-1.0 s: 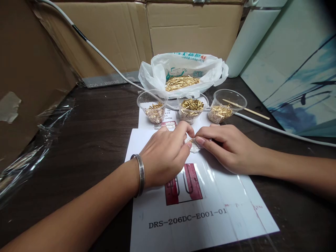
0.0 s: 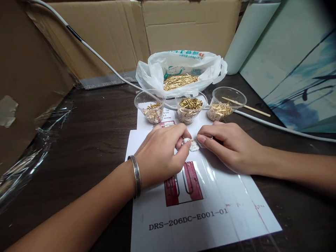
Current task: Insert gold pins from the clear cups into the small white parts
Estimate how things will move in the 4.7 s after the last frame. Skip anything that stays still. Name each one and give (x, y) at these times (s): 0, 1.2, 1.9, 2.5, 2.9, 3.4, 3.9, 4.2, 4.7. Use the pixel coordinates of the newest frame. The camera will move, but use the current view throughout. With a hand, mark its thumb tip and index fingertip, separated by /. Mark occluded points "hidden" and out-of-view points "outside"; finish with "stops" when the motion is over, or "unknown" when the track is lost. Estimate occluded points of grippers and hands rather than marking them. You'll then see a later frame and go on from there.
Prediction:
left hand: (189, 143)/(188, 145) (189, 144)/(188, 146) (187, 142)/(187, 144) (187, 135)/(186, 141) (189, 137)/(189, 143) (191, 137)/(193, 142) (191, 141)/(191, 146) (191, 143)/(189, 147) (192, 143)/(190, 148)
right hand: (199, 138)/(203, 148) (197, 141)/(199, 149) (206, 145)/(197, 151) (204, 145)/(198, 152) (204, 142)/(201, 151) (205, 141)/(205, 150) (207, 140)/(203, 147) (201, 139)/(206, 148) (197, 143)/(201, 149)

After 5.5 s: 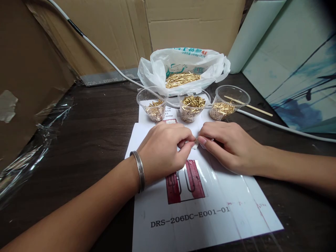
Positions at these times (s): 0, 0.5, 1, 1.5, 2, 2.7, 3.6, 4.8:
left hand: (193, 142)/(193, 145) (192, 143)/(192, 148) (189, 142)/(190, 146) (190, 141)/(192, 146) (189, 142)/(191, 146) (189, 141)/(191, 147) (191, 141)/(191, 141) (192, 137)/(190, 138)
right hand: (201, 143)/(204, 149) (201, 143)/(205, 150) (200, 141)/(205, 148) (197, 138)/(204, 148) (198, 141)/(207, 149) (203, 145)/(205, 150) (197, 141)/(204, 148) (206, 130)/(194, 121)

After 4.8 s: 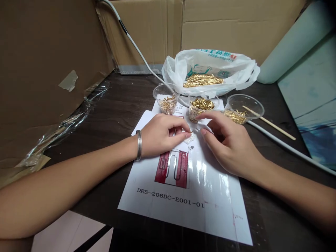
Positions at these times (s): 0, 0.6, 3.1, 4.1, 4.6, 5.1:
right hand: (205, 132)/(196, 121) (200, 134)/(198, 134) (240, 101)/(250, 98) (195, 142)/(196, 141) (194, 143)/(194, 141) (198, 132)/(196, 131)

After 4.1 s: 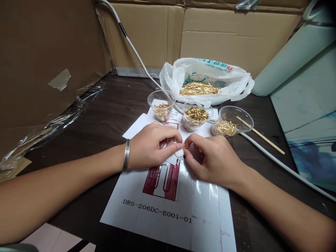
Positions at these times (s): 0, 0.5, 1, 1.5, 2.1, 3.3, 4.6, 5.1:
small white paper sheet: (155, 139) (155, 139) (155, 139) (155, 139) (155, 139) (155, 139) (155, 144) (163, 153)
right hand: (187, 152)/(188, 151) (186, 153)/(187, 151) (191, 143)/(189, 142) (190, 144)/(191, 144) (188, 147)/(188, 146) (189, 148)/(187, 146) (192, 146)/(192, 146) (191, 146)/(191, 146)

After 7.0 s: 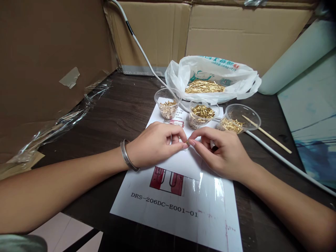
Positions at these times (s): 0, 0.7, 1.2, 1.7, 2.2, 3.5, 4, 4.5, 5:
small white wad: (187, 148) hidden hidden hidden hidden (195, 142) (191, 140) (186, 142) (184, 143)
left hand: (186, 145)/(186, 145) (187, 147)/(183, 148) (187, 147)/(184, 149) (187, 147)/(185, 150) (187, 146)/(185, 149) (186, 145)/(184, 147) (185, 145)/(183, 148) (177, 143)/(178, 147) (178, 144)/(178, 147)
right hand: (193, 144)/(191, 143) (192, 144)/(192, 146) (193, 145)/(194, 147) (196, 145)/(196, 147) (194, 146)/(193, 146) (199, 144)/(190, 140) (200, 143)/(189, 138) (199, 150)/(187, 142) (197, 150)/(188, 143)

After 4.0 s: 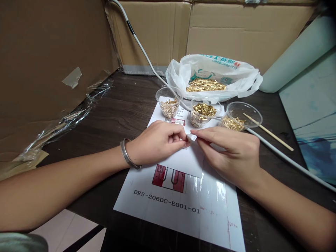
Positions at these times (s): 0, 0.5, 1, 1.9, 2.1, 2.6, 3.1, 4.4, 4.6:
small white wad: (193, 137) (187, 140) (186, 140) hidden hidden hidden hidden hidden hidden
thin gold pin: (188, 139) hidden hidden (189, 140) (188, 142) (190, 138) (190, 142) (200, 110) (208, 64)
left hand: (187, 143)/(184, 146) (179, 141)/(179, 145) (180, 142)/(180, 145) (187, 145)/(183, 145) (187, 144)/(183, 146) (187, 144)/(185, 145) (185, 144)/(184, 145) (188, 144)/(184, 145) (189, 143)/(185, 144)
right hand: (201, 140)/(190, 135) (200, 147)/(189, 140) (199, 147)/(189, 140) (197, 145)/(191, 140) (194, 146)/(190, 143) (199, 138)/(197, 139) (197, 143)/(196, 146) (211, 114)/(207, 117) (216, 70)/(214, 75)

